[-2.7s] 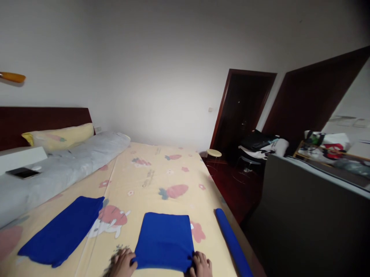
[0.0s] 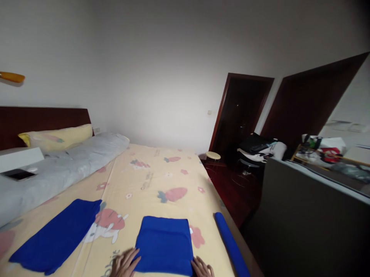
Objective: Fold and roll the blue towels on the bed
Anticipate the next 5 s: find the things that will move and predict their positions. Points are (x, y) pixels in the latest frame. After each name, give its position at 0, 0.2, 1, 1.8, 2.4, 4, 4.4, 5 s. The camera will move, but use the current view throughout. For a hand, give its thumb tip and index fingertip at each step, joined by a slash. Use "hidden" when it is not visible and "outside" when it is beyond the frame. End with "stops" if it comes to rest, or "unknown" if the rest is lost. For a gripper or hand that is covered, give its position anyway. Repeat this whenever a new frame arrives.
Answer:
blue towel: (165, 244) (164, 242) (164, 237) (164, 235) (165, 233) (163, 254) (163, 247) (163, 244)
left hand: (130, 270)/(142, 256) (130, 264)/(140, 256) (151, 259)/(157, 240) (156, 242)/(160, 231) (153, 232)/(152, 220) outside/(154, 264) (149, 262)/(157, 245) (149, 249)/(151, 236)

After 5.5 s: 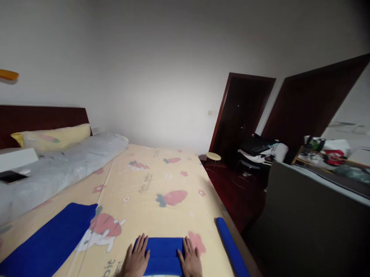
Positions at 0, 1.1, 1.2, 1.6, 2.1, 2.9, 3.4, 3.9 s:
blue towel: (164, 255) (161, 252) (162, 249) (163, 246) (162, 245) (159, 244) (160, 244) (160, 271)
left hand: (147, 252)/(148, 236) (133, 266)/(142, 254) (137, 259)/(143, 247) (140, 252)/(149, 237) (157, 255)/(158, 237) (147, 233)/(147, 222) (134, 253)/(146, 236) outside/(142, 253)
right hand: (177, 249)/(182, 238) (190, 266)/(184, 256) (191, 262)/(183, 251) (183, 251)/(178, 238) (168, 250)/(167, 236) (172, 236)/(173, 228) (182, 251)/(178, 238) (181, 275)/(178, 255)

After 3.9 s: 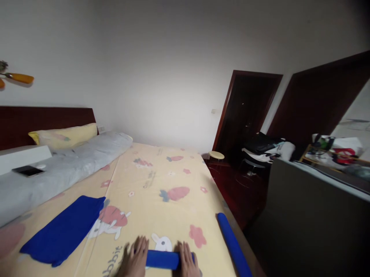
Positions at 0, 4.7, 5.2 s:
blue towel: (163, 259) (221, 246) (221, 246)
blue towel: (65, 229) (77, 217) (145, 242)
left hand: (135, 263)/(146, 243) (61, 214)/(57, 224) (142, 217)/(141, 215)

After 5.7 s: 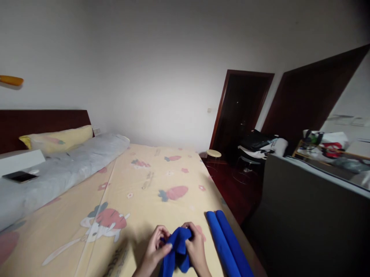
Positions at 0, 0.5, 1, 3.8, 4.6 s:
blue towel: (176, 251) (173, 258) (174, 256) (147, 247) (155, 226)
left hand: (171, 245)/(168, 237) (174, 235)/(170, 244) (166, 256)/(165, 253) (116, 245)/(122, 232) (120, 220)/(118, 212)
right hand: (183, 237)/(181, 232) (173, 245)/(174, 243) (189, 246)/(189, 247) (178, 260)/(176, 247) (194, 223)/(196, 216)

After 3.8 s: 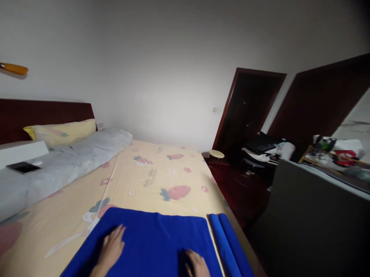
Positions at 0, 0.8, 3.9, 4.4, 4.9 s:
blue towel: (147, 246) (155, 225) (147, 250) (147, 250) (149, 246)
left hand: (117, 243)/(123, 229) (121, 217)/(119, 208) (87, 273)/(84, 255) (152, 261)/(153, 244) unknown
right hand: (179, 261)/(177, 248) (195, 224)/(197, 216) outside/(198, 259) (159, 269)/(159, 250) (186, 263)/(190, 247)

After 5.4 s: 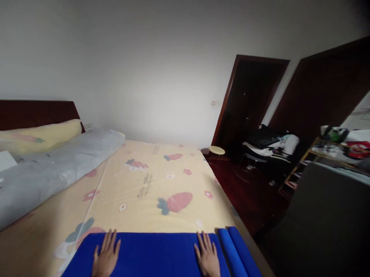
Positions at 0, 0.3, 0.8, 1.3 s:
blue towel: (151, 258) (150, 258) (148, 252) (150, 247)
left hand: (118, 244)/(115, 232) (102, 238)/(92, 232) (158, 254)/(162, 238) (103, 243)/(99, 230)
right hand: (192, 246)/(196, 233) (202, 244)/(209, 233) (158, 252)/(156, 239) (204, 243)/(211, 232)

